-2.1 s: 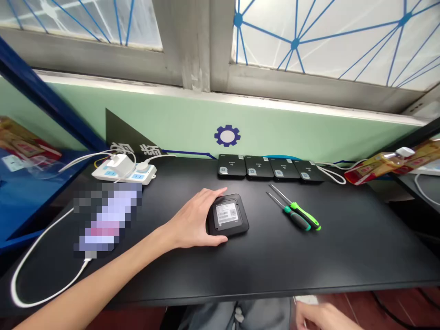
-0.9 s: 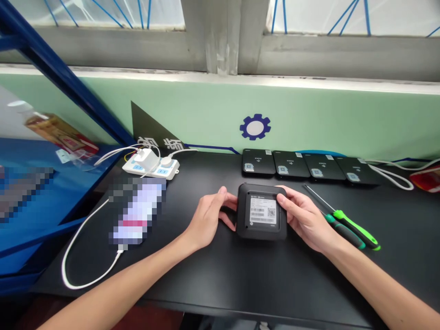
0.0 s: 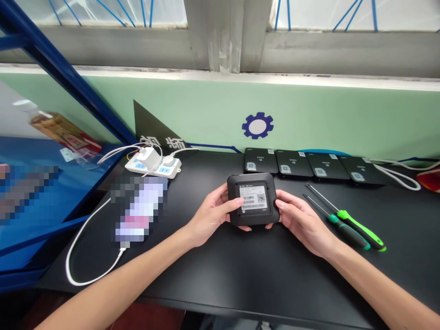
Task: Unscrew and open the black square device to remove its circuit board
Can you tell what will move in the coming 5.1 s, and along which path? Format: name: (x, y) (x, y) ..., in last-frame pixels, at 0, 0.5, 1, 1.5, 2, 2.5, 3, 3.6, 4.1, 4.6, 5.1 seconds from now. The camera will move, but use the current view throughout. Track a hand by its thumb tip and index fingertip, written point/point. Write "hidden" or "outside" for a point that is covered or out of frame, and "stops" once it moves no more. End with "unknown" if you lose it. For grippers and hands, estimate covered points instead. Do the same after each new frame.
black square device: (253, 199) (257, 204) (260, 208) (264, 210) (265, 212) (263, 211) (268, 209) (289, 213) (268, 203) (267, 205) (258, 214)
left hand: (247, 199)/(249, 184) (252, 204)/(253, 189) (248, 196)/(254, 196) (225, 176)/(215, 213) (242, 206)/(237, 181) (258, 223)/(257, 193) (281, 257)/(276, 196) (264, 223)/(260, 177) (257, 201)/(260, 190) (261, 206)/(257, 190) (260, 198)/(247, 200)
right hand: (274, 199)/(260, 195) (273, 200)/(259, 195) (271, 202)/(258, 196) (274, 200)/(261, 195) (275, 203)/(262, 198) (277, 209)/(263, 199) (282, 209)/(281, 178) (303, 204)/(266, 180) unknown

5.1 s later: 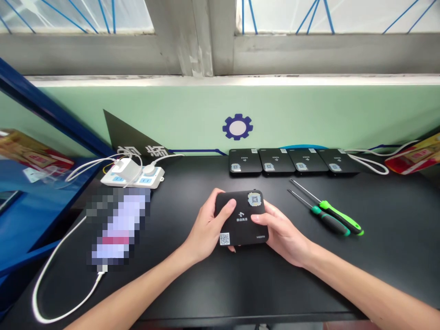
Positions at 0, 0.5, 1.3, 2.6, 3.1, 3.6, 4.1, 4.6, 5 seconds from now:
black square device: (242, 217) (246, 215) (242, 218) (251, 211) (249, 212) (248, 212) (248, 211) (248, 209) (256, 218)
left hand: (241, 200)/(232, 204) (247, 211)/(239, 198) (245, 208)/(234, 203) (213, 185)/(230, 180) (249, 252)/(235, 177) (244, 230)/(236, 184) (244, 224)/(236, 185) (233, 201)/(233, 185) (238, 210)/(241, 190)
right hand: (249, 214)/(236, 205) (256, 203)/(241, 201) (254, 209)/(237, 203) (264, 194)/(248, 195) (265, 195)/(246, 199) (263, 195)/(245, 198) (264, 196)/(246, 198) (266, 194)/(244, 200) (276, 202)/(242, 187)

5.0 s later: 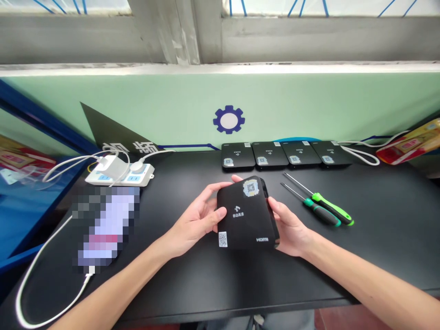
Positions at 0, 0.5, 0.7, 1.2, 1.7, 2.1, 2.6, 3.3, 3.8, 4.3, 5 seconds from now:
black square device: (247, 214) (257, 213) (255, 209) (246, 214) (241, 220) (246, 255) (243, 222) (244, 224) stops
lime green and black screwdriver: (320, 199) (320, 199) (320, 199) (320, 199) (320, 199) (320, 199) (320, 199) (320, 199) (319, 198) (341, 191) (325, 210)
left hand: (228, 206)/(232, 185) (210, 187)/(205, 224) (215, 198)/(220, 192) (239, 239)/(230, 181) (233, 239)/(238, 186) (257, 283)/(247, 208) (234, 251)/(234, 189) (236, 255)/(238, 188) (236, 255)/(241, 192) (235, 257)/(242, 193) (240, 259)/(239, 191)
right hand: (265, 196)/(233, 183) (271, 195)/(232, 186) (269, 186)/(233, 185) (262, 184)/(231, 187) (261, 202)/(229, 190) (253, 231)/(227, 187) (245, 204)/(237, 195) (283, 191)/(278, 188) (320, 198)/(326, 196) (339, 191)/(342, 190) (323, 217)/(337, 206)

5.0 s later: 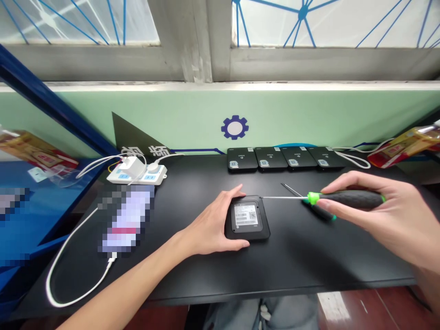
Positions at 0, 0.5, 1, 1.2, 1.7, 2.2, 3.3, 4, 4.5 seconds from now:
lime green and black screwdriver: (318, 198) (302, 199) (293, 196) (282, 191) (275, 183) (270, 182) (275, 181) (276, 178) (272, 182)
left hand: (246, 247)/(245, 186) (247, 246)/(243, 184) (246, 246)/(243, 184) (248, 245)/(245, 184) (258, 243)/(256, 191) (262, 233)/(261, 197) (256, 246)/(260, 200) (255, 244)/(256, 199) (258, 244)/(256, 198)
right hand: (316, 202)/(328, 196) (300, 208)/(307, 198) (293, 199)/(298, 193) (275, 194)/(284, 186) (266, 179)/(289, 177) (264, 176)/(272, 175) (270, 182)/(267, 179) (265, 185)/(271, 178) (268, 187)/(268, 182)

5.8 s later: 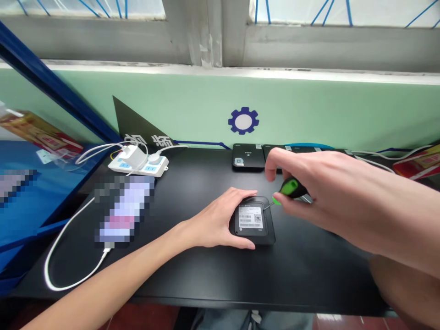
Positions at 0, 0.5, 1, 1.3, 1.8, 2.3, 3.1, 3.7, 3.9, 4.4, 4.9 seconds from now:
lime green and black screwdriver: (281, 195) (287, 189) (280, 193) (278, 196) (279, 196) (286, 190) (280, 196) (285, 190) (280, 190) (290, 179) (289, 181)
tiny silver screw: hidden hidden hidden hidden hidden hidden hidden hidden (251, 202) (236, 182) (231, 181)
left hand: (258, 253)/(260, 193) (257, 254)/(260, 196) (256, 258)/(261, 196) (256, 257)/(261, 198) (254, 235)/(257, 195) (249, 216)/(253, 193) (249, 220)/(253, 192) (250, 218)/(255, 199) (248, 206)/(251, 204) (232, 183)/(234, 183) (230, 181)/(229, 180)
right hand: (279, 194)/(270, 179) (271, 191)/(286, 179) (273, 187)/(272, 176) (279, 191)/(275, 183) (272, 194)/(283, 186) (274, 194)/(286, 184) (282, 197)/(286, 181) (271, 185)/(275, 166) (278, 186)/(288, 167) (303, 175)/(303, 150) (302, 170)/(309, 158)

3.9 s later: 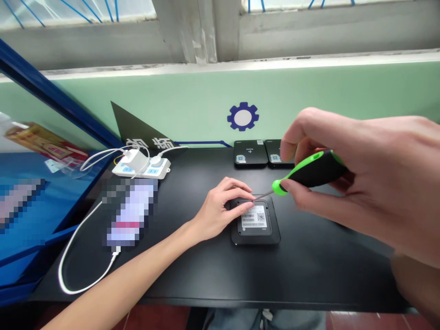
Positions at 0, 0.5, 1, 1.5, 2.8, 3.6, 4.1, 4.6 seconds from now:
lime green and black screwdriver: (285, 185) (294, 174) (294, 175) (294, 176) (260, 184) (249, 186) stops
tiny silver screw: (254, 200) (238, 180) (233, 179) (229, 174) (223, 186) stops
left hand: (252, 204)/(256, 201) (235, 181)/(237, 181) (232, 179)/(232, 178) (227, 178)/(232, 175) (240, 199)/(237, 187) (261, 252)/(246, 205) stops
right hand: (282, 182)/(292, 161) (309, 168)/(307, 141) (307, 163)/(314, 149) (298, 172)/(308, 156) (259, 184)/(261, 172) (226, 180)/(261, 178) (234, 180)/(252, 180) (240, 186)/(251, 181)

